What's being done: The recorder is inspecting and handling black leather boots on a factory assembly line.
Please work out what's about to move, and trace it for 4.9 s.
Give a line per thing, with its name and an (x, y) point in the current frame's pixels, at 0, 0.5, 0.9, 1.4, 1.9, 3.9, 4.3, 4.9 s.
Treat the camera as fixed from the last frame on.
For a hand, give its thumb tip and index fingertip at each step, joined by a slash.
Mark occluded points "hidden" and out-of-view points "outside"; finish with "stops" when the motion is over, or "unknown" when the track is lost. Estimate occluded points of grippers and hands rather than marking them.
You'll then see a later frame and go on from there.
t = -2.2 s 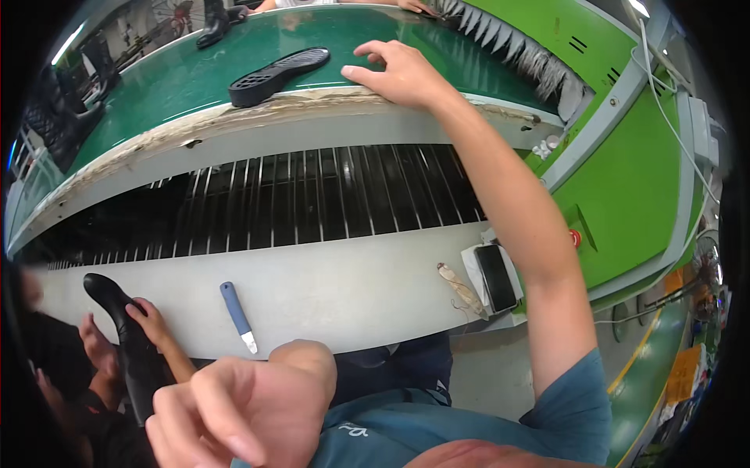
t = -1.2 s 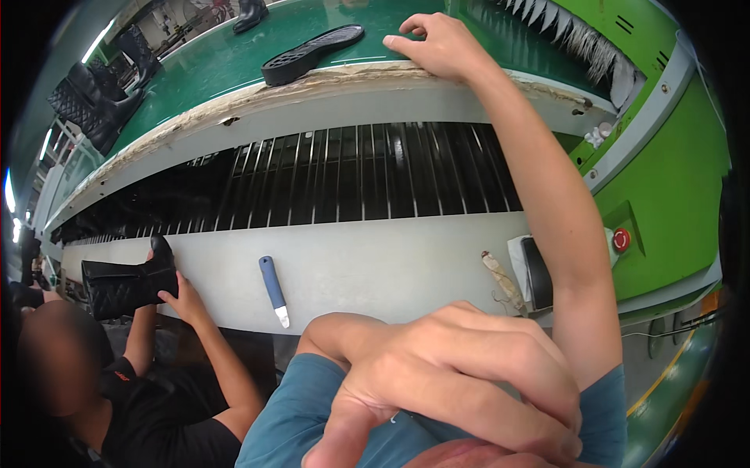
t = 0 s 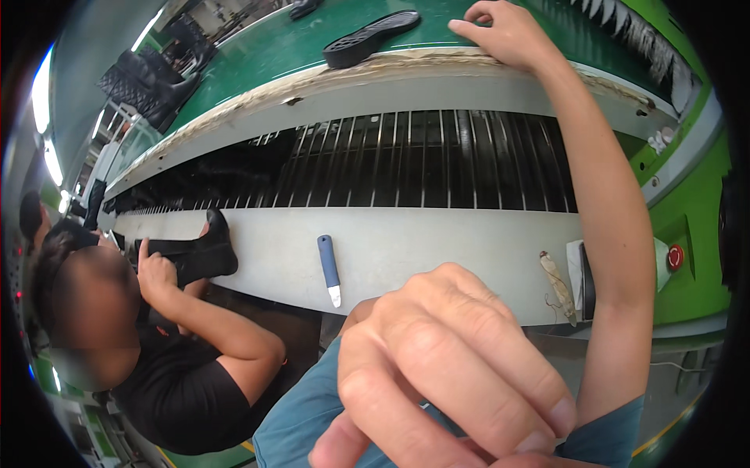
black leather boot with buckles: hidden hidden hidden hidden hidden (545, 173) (473, 216) (460, 292)
left hand: (348, 432)/(445, 464) (375, 439)/(453, 456) (494, 411)/(539, 407) (501, 404)/(525, 401) (471, 401)/(487, 403) (537, 143)/(537, 137) (485, 150)/(485, 138) (457, 229)/(461, 214)

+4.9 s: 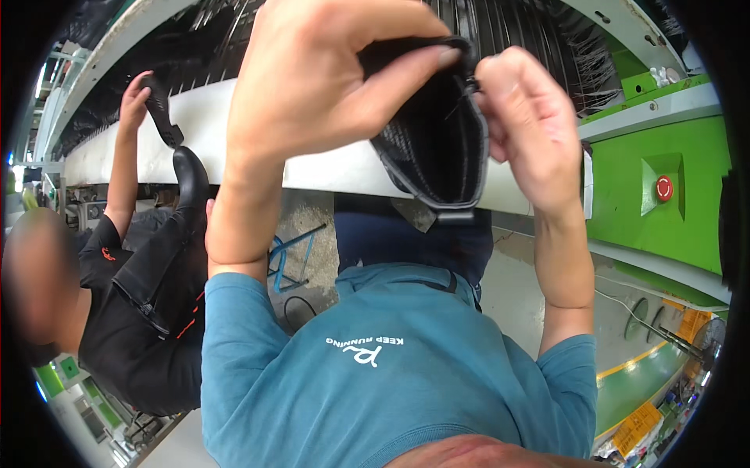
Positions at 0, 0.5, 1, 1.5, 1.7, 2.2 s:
black leather boot with buckles: (434, 135) (447, 123) (391, 174) (356, 216) (353, 214) (356, 197)
left hand: (433, 52)/(441, 33) (431, 61)/(432, 44) (322, 105)/(331, 84) (240, 147)/(234, 130) (246, 143)/(231, 126) (133, 192)/(208, 84)
right hand: (495, 60)/(488, 102) (450, 91)/(439, 101) (487, 225)/(470, 213) (460, 285)/(455, 283) (458, 285)/(450, 284) (434, 265)/(419, 265)

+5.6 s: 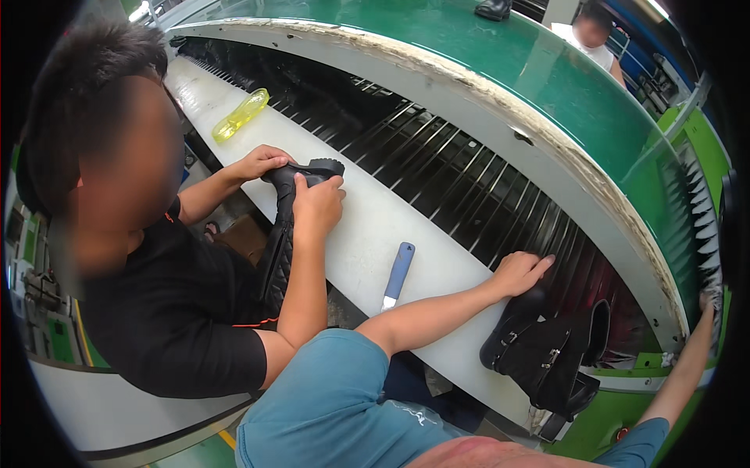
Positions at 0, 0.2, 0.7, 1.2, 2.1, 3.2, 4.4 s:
black leather boot with buckles: (545, 351) (545, 351) (545, 351) (545, 351) (545, 351) (566, 326) (492, 428)
black rubber sole: hidden hidden hidden hidden (572, 448) (471, 388) (488, 328)
left hand: (550, 260)/(535, 278) (552, 265)/(537, 279) (538, 259)/(526, 269) (537, 249)/(526, 267) (536, 388)/(560, 347) (470, 348)/(488, 339) (557, 374)/(569, 337)

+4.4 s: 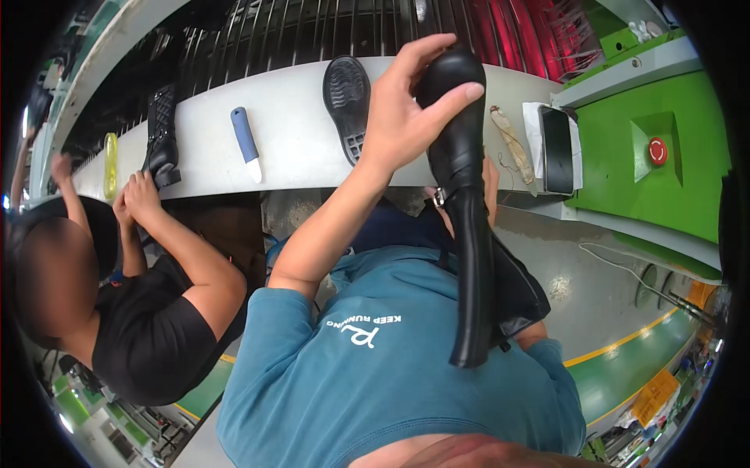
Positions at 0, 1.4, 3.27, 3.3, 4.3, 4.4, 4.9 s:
black leather boot with buckles: (469, 211) (486, 206) (477, 208) (476, 207) (513, 195) (520, 196) (544, 201)
left hand: (475, 93)/(450, 43) (495, 183)/(497, 111) (469, 100)/(452, 54) (469, 98)/(452, 55) (465, 70)/(444, 53) (452, 61)/(438, 46) (346, 63)/(326, 51)
right hand: (441, 185)/(475, 147) (481, 181)/(503, 128) (486, 127)/(433, 118) (488, 127)/(434, 117) (494, 108)/(433, 128) (498, 111)/(435, 131) (524, 145)/(456, 159)

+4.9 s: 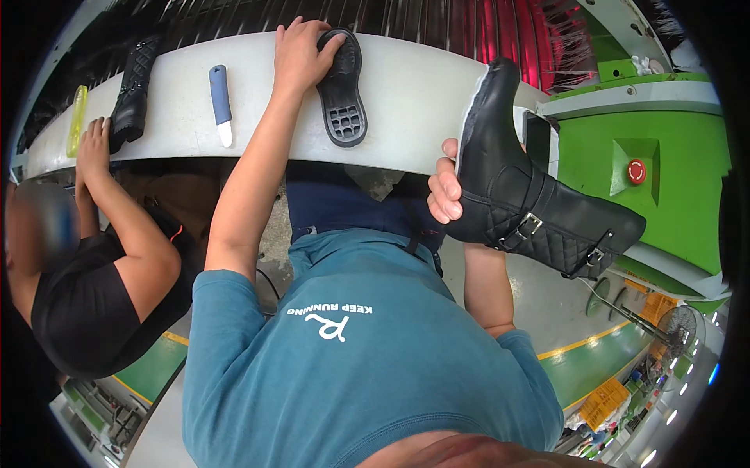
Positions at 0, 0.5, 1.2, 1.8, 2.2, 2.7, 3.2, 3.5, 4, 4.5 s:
black leather boot with buckles: (527, 199) (530, 193) (499, 211) (431, 236) (432, 245) (431, 244) (436, 249) (433, 251) (422, 268) (436, 246)
black rubber sole: (341, 88) (354, 81) (395, 90) (397, 62) (399, 66) (399, 66) (397, 73) (397, 78) (389, 106) (390, 115)
left hand: (338, 38)/(321, 22) (344, 18)/(341, 8) (398, 32)/(404, 18) (430, 113)/(420, 42) (429, 114)/(426, 50) (428, 112)/(423, 56) (426, 113)/(422, 67) (423, 122)/(419, 67) (409, 154)/(406, 88) (363, 158)/(353, 79)
right hand: (514, 143)/(447, 145) (511, 159)/(460, 154) (504, 147)/(425, 143) (453, 188)/(394, 145) (450, 187)/(392, 145) (456, 182)/(391, 150) (458, 185)/(392, 155) (445, 196)/(391, 154) (432, 204)/(404, 156) (433, 187)/(456, 157)

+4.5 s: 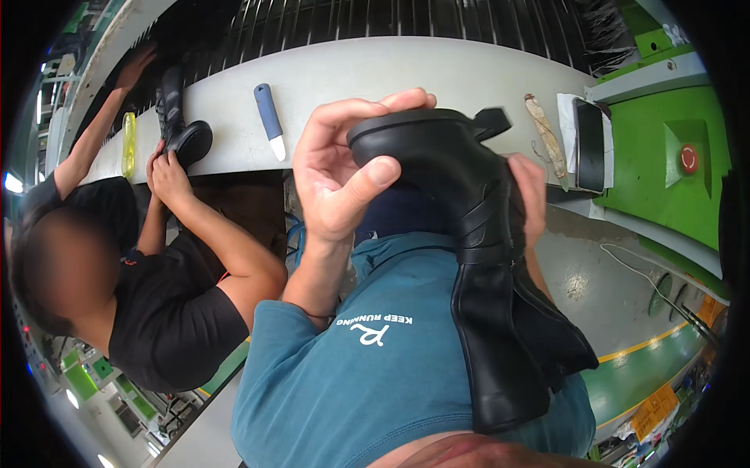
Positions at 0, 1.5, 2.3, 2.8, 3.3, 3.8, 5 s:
black leather boot with buckles: (486, 252) (484, 236) (493, 227) (474, 109) (434, 129) (425, 140) (420, 145)
black rubber sole: (434, 117) (452, 134) (447, 127) (452, 191) (430, 177) (410, 181) (426, 174)
left hand: (400, 170)/(381, 90) (402, 143)/(418, 138) (434, 168)/(427, 129) (406, 217)/(404, 136) (412, 195)/(398, 149) (411, 194)/(398, 149) (410, 183)/(403, 153)
right hand: (487, 187)/(506, 155) (499, 183)/(478, 147) (509, 164)/(485, 129) (521, 111)/(513, 110) (441, 187)/(423, 146) (414, 184)/(405, 176) (418, 193)/(421, 125)

